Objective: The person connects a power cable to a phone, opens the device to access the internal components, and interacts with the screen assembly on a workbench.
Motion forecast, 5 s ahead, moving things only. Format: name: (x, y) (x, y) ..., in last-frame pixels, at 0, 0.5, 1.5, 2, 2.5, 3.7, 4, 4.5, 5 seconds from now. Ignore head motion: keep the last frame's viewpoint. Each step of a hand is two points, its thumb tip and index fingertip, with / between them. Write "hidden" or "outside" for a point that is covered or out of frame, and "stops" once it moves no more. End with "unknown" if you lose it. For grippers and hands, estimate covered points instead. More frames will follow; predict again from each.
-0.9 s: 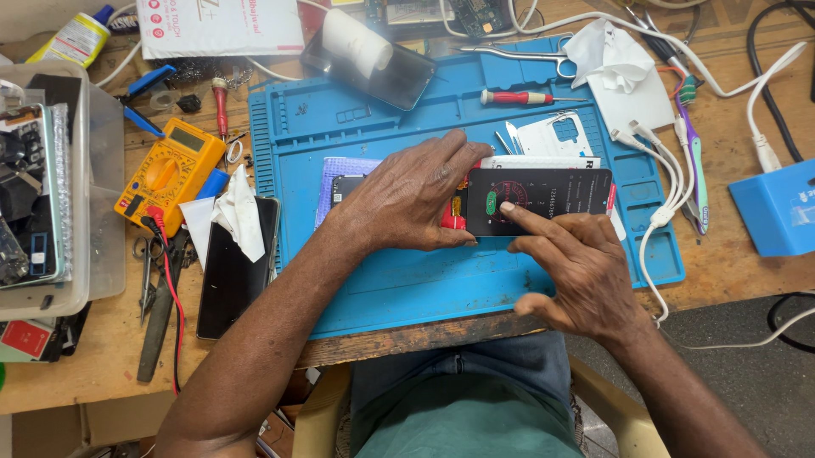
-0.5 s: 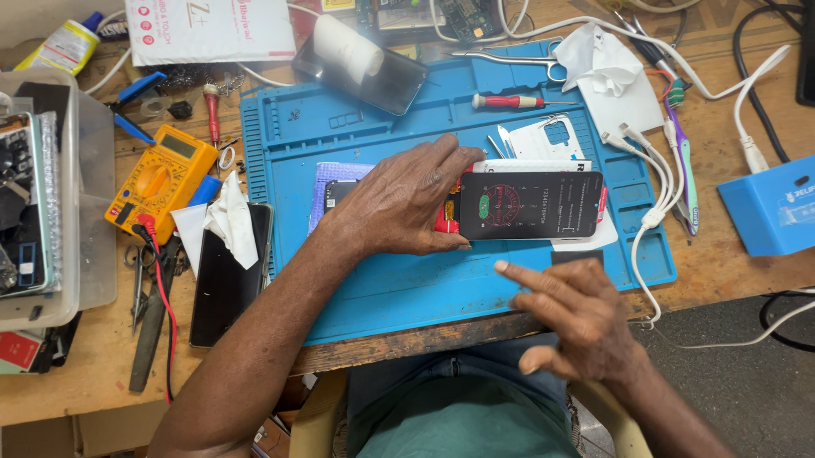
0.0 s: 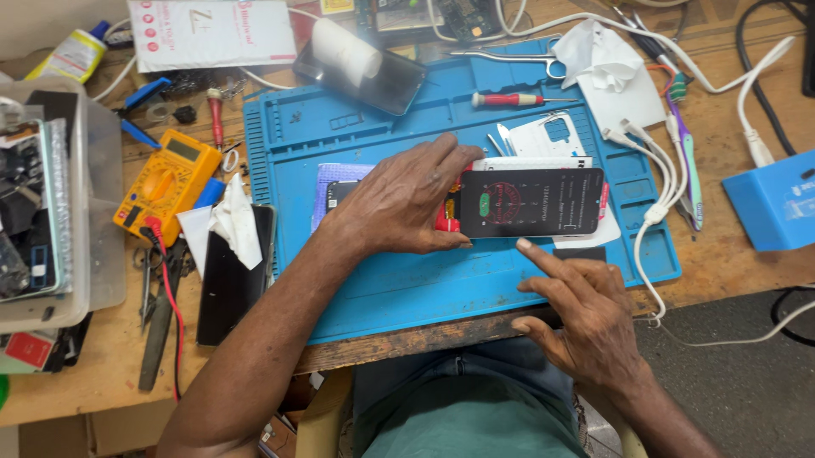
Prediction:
left hand: (461, 252)/(475, 156) (467, 250)/(476, 155) (465, 254)/(477, 160) (461, 252)/(474, 156) (463, 251)/(475, 154) (508, 235)/(506, 157) (506, 234)/(504, 171) (502, 228)/(500, 173) (503, 216)/(503, 173)
right hand: (509, 329)/(527, 291) (476, 315)/(494, 280) (475, 310)/(494, 278) (473, 311)/(492, 274) (474, 313)/(490, 276) outside/(804, 347) outside/(789, 328) (726, 333)/(721, 313) (623, 402)/(610, 378)

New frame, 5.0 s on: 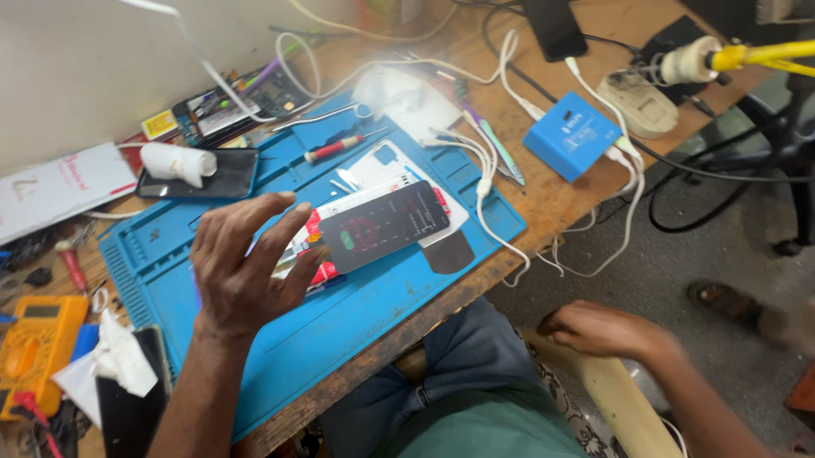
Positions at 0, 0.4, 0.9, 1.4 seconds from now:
white multi-head charging cable: (484, 186) (483, 187) (488, 207) (515, 250)
left hand: (333, 244)/(308, 211) (326, 238)/(303, 201) (332, 239)/(312, 206) (409, 202)/(409, 179)
right hand: (557, 345)/(541, 330) (461, 157)/(457, 136) (476, 143)/(466, 119) (474, 187)/(466, 167)

